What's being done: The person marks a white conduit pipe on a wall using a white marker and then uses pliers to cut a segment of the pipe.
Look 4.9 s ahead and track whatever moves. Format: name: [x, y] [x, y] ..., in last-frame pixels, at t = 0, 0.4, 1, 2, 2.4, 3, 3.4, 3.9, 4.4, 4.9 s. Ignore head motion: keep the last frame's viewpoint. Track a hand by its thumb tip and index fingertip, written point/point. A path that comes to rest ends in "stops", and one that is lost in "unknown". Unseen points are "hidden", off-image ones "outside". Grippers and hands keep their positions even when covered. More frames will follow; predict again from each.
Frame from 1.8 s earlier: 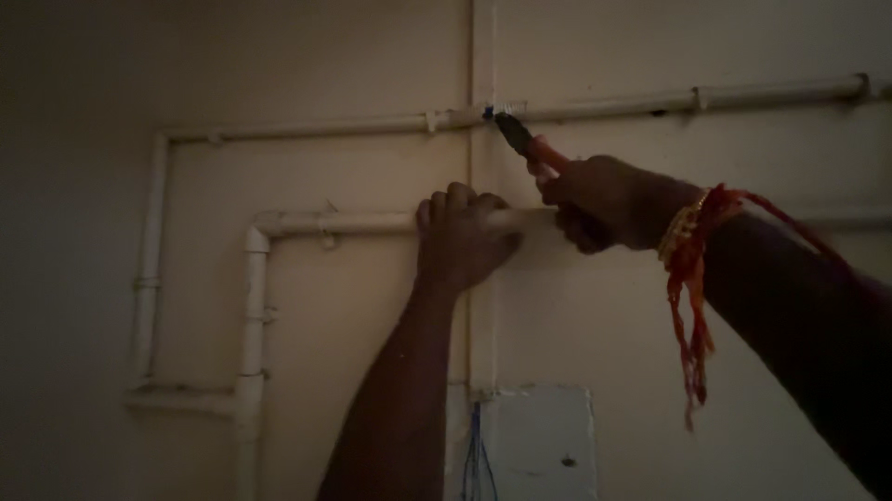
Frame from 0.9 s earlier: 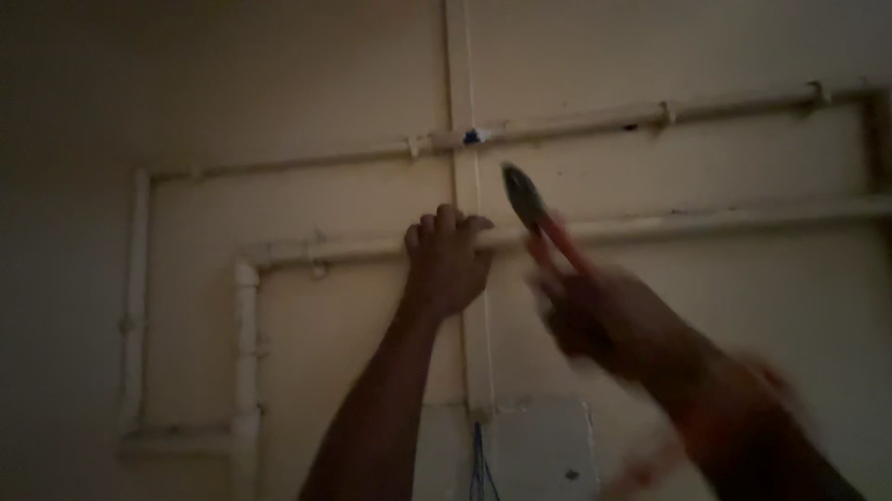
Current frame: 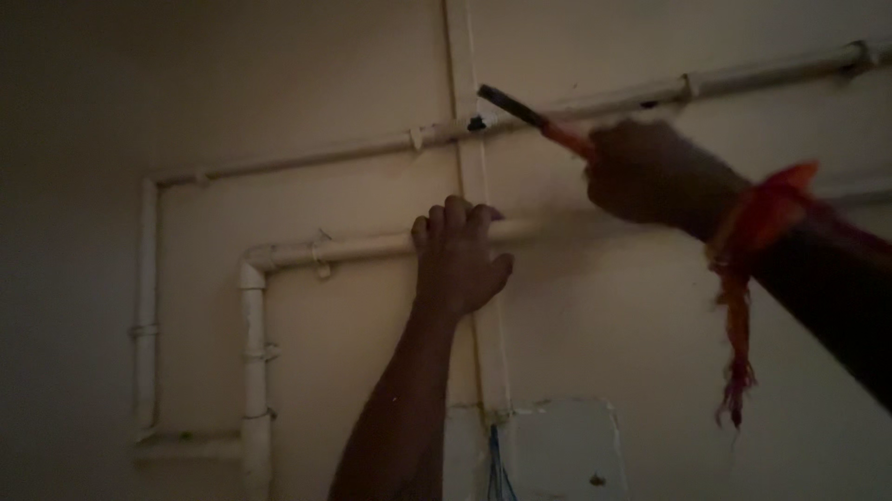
orange-handled pliers: [544, 125] [526, 96] [540, 87] [548, 82] [546, 99] [512, 167] [549, 234] [586, 241] [540, 91] [523, 101]
left hand: [505, 263]/[494, 218] [500, 265]/[489, 216] [494, 264]/[489, 216] [495, 260]/[488, 214] [487, 261]/[488, 215] [496, 260]/[489, 216] [497, 263]/[493, 214] [479, 268]/[481, 220] stops
right hand: [588, 195]/[604, 178] [573, 71]/[573, 13] [606, 61]/[628, 57] [616, 62]/[597, 51] [617, 112]/[615, 86] [514, 176]/[498, 208] [558, 262]/[523, 263] [604, 285]/[601, 304] [581, 81]/[575, 25] [548, 93]/[562, 41]

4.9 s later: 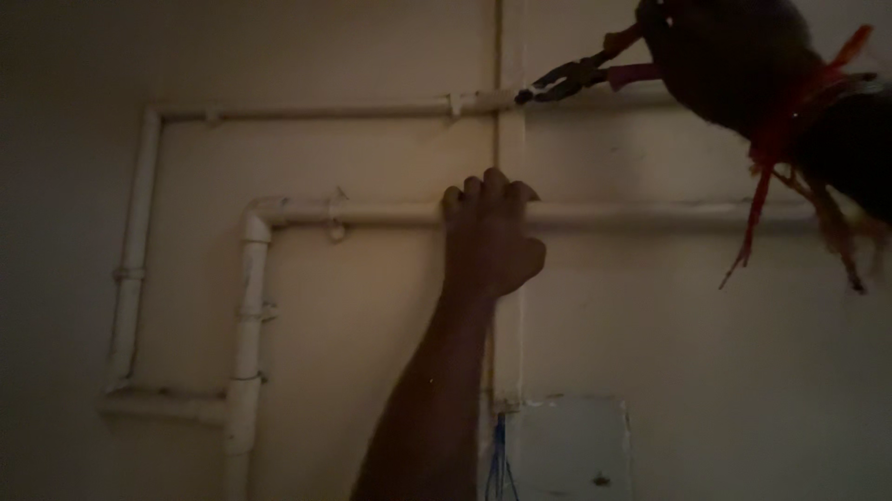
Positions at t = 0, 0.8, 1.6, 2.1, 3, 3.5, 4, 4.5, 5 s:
orange-handled pliers: [599, 70] [598, 94] [609, 310] [621, 149] [645, 140] [647, 144] [649, 146] [643, 148] [636, 148]
left hand: [524, 251]/[524, 199] [523, 248]/[526, 198] [517, 249]/[522, 200] [539, 241]/[524, 198] [557, 75]/[554, 77] [566, 102]/[553, 109] [519, 101]/[494, 90] [530, 60]/[526, 58] [556, 182]/[521, 182]
right hand: [631, 63]/[660, 4] [628, 124]/[642, 127] [632, 342]/[590, 376] [699, 198]/[663, 138] [666, 141]/[683, 132] [667, 142]/[689, 139] [672, 144]/[686, 143] [669, 149]/[688, 140] [658, 151]/[678, 149]

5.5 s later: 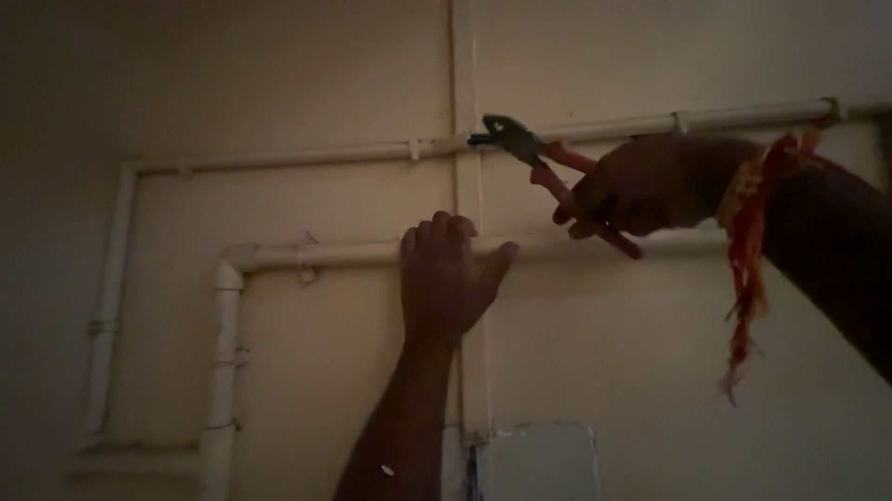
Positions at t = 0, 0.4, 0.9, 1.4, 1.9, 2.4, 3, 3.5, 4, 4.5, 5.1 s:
orange-handled pliers: [538, 156] [531, 119] [511, 124] [506, 128] [500, 137] [506, 194] [578, 301] [503, 138] [498, 135] [498, 136] [494, 201]
left hand: [516, 250]/[471, 231] [513, 253]/[471, 236] [507, 256]/[465, 238] [503, 257]/[460, 239] [503, 257]/[460, 240] [505, 270]/[473, 242] [493, 280]/[468, 241] [493, 293]/[473, 249] [488, 294]/[468, 246] [490, 292]/[464, 244] [498, 297]/[474, 245]
right hand: [579, 212]/[586, 225] [594, 171]/[579, 144] [549, 118]/[550, 47] [543, 113]/[569, 69] [526, 131]/[567, 100] [510, 239]/[540, 249] [587, 359]/[578, 397] [557, 151]/[543, 96] [527, 131]/[564, 94] [535, 135]/[571, 100] [491, 237]/[526, 280]

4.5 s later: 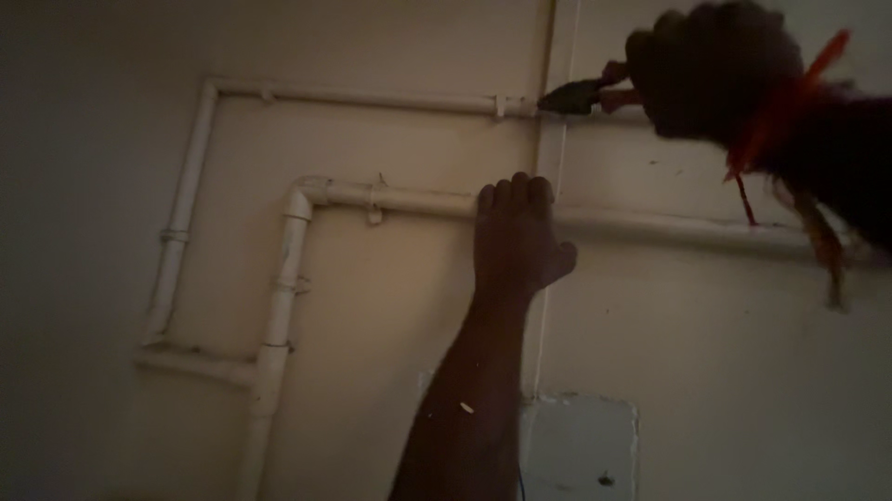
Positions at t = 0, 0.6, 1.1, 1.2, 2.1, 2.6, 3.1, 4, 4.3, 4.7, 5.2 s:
orange-handled pliers: [599, 92] [589, 157] [784, 445] [821, 425] [614, 98] [605, 97] [570, 124] [652, 57] [615, 79] [611, 93] [610, 85]
right hand: [640, 95]/[689, 61] [579, 194]/[607, 242] [738, 449]/[701, 490] [771, 439]/[727, 475] [659, 96]/[691, 20] [661, 120]/[666, 101] [584, 179]/[584, 170] [687, 99]/[718, 115] [669, 66]/outside [660, 93]/[708, 37] [630, 103]/[679, 60]

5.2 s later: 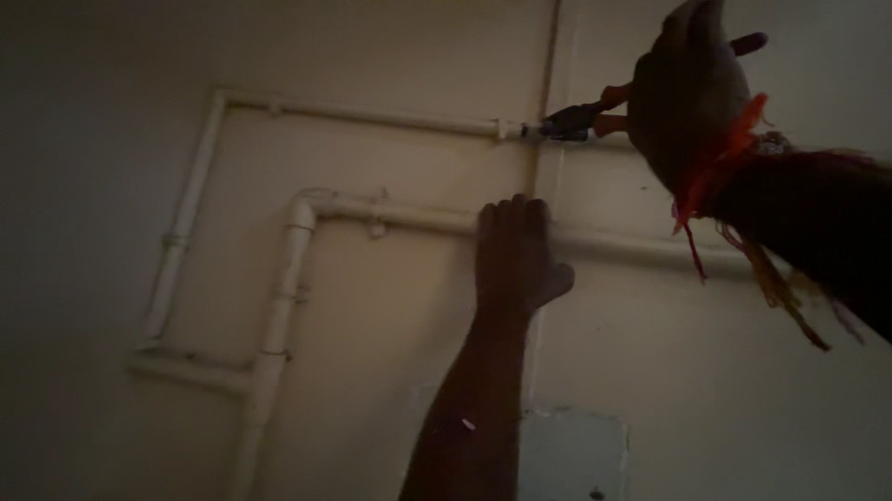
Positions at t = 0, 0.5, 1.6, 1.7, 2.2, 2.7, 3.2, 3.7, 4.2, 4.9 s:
orange-handled pliers: [596, 114] [602, 226] [638, 198] [634, 174] [588, 128] [588, 137] [585, 152] [686, 415] [632, 305] [666, 243]
small white conduit piece: [542, 139] [542, 139] [542, 139] [542, 139] [542, 139] [543, 137] [555, 127] [640, 334] [590, 245] [562, 218]
left hand: [554, 269]/[538, 222] [544, 269]/[541, 221] [614, 246]/[534, 181] [612, 240]/[542, 192] [603, 261]/[545, 194] [594, 264]/[545, 193] [579, 268]/[544, 198] [592, 278]/[556, 217] [614, 276]/[579, 223] [575, 209]/[560, 213]
right hand: [613, 131]/[658, 95] [611, 274]/[626, 282] [694, 222]/[718, 152] [685, 192]/[716, 119] [614, 116]/[659, 69] [648, 185]/[671, 138] [599, 205]/[615, 194] [691, 447]/[676, 481] [632, 365]/[613, 351] [724, 302]/[708, 218]

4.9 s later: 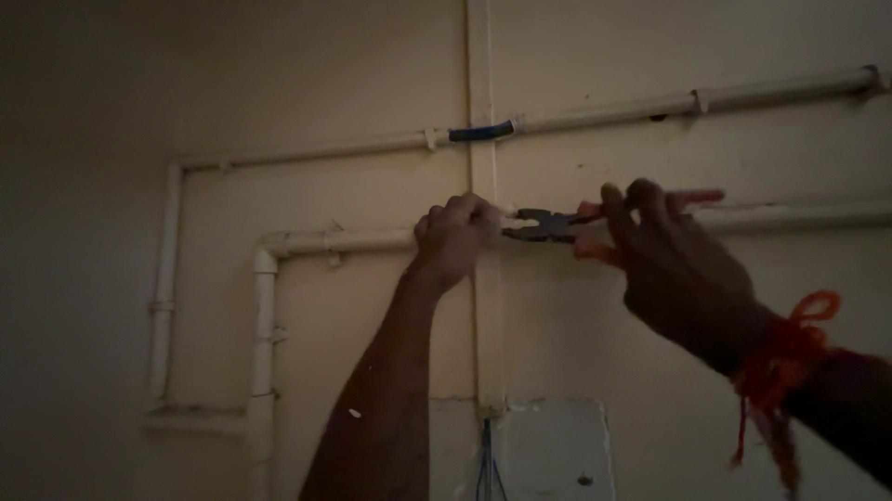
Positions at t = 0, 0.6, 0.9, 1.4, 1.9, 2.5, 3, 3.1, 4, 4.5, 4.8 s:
orange-handled pliers: [574, 230] [639, 177] [629, 190] [619, 185] [622, 186] stops
left hand: [494, 213]/[487, 218] [495, 197]/[471, 179] [499, 131]/[485, 88] [479, 127]/[481, 81] [464, 121]/[463, 108] [456, 101]/[457, 98] [468, 111]/[467, 102] [459, 115]/[470, 102] [465, 127]/[463, 114] [467, 108]/[462, 104] [470, 94]/[455, 92]
right hand: [639, 275]/[606, 199] [647, 186]/[650, 163] [638, 183]/[646, 162] [624, 176]/[646, 158] [629, 180]/[649, 162] [627, 179]/[651, 165] [633, 183]/[659, 157] [631, 177]/[659, 157] [638, 179]/[655, 162] stops

